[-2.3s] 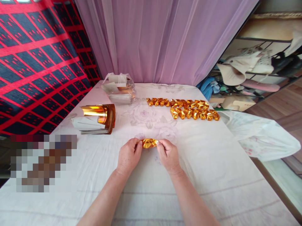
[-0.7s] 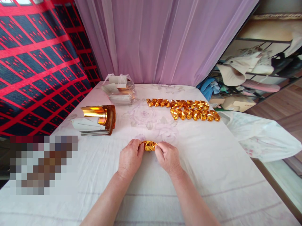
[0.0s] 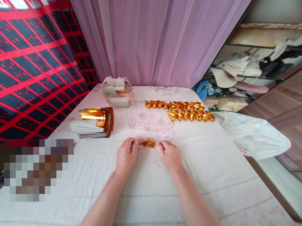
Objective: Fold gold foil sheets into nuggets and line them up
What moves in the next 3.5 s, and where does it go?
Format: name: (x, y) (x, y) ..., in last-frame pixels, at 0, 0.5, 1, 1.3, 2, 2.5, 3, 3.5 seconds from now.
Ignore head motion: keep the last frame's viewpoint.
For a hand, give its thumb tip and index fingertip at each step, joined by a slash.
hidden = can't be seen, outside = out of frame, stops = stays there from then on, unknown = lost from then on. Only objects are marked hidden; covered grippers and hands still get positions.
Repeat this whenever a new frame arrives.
gold foil nugget: (148, 144) (152, 135) (163, 116) stops
left hand: (136, 142)/(136, 143) (128, 136)/(128, 138) (127, 135)/(128, 137) (128, 135)/(128, 137) (128, 135)/(128, 137) (128, 136)/(128, 137) (128, 136)/(128, 136) (131, 139)/(130, 139)
right hand: (158, 143)/(159, 151) (160, 141)/(160, 147) (167, 121)/(166, 124) (166, 120)/(166, 123) (164, 119)/(165, 122) (164, 126)/(164, 131) (166, 140)/(165, 146) (165, 149)/(165, 156)

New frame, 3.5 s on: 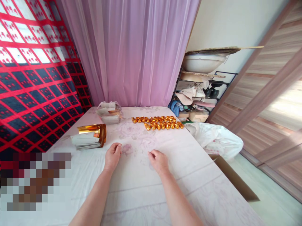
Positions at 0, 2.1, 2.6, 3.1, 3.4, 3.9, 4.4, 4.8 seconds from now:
gold foil sheet: hidden hidden hidden hidden (132, 146) (133, 154) (137, 154) (138, 154)
right hand: (150, 152)/(150, 159) (149, 153)/(150, 159) (149, 153)/(150, 159) (149, 153)/(150, 159) (150, 152)/(149, 153) (145, 152)/(147, 145) (146, 147)/(146, 151) (146, 146)/(147, 147)

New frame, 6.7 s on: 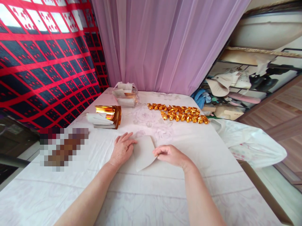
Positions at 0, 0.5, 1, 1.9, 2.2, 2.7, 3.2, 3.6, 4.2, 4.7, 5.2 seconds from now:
gold foil sheet: (145, 152) (145, 153) (143, 149) (142, 146) (142, 146) (143, 147) (146, 147) (145, 149) (144, 151) (146, 149) (145, 147)
left hand: (130, 145)/(137, 143) (138, 153)/(144, 149) (132, 143)/(139, 139) (145, 155)/(147, 148) (145, 155)/(146, 149) (145, 156)/(147, 149) (139, 146)/(135, 137) (137, 146)/(136, 141) (136, 147)/(136, 143) (139, 142)/(137, 141) (138, 141)/(137, 142)
right hand: (157, 159)/(154, 158) (153, 155)/(152, 157) (152, 146)/(149, 146) (154, 143)/(151, 141) (152, 142)/(149, 138) (150, 143)/(148, 142) (155, 147)/(154, 142) (154, 149)/(152, 144) (153, 148)/(152, 148) (154, 146)/(153, 145) (154, 144)/(153, 148)

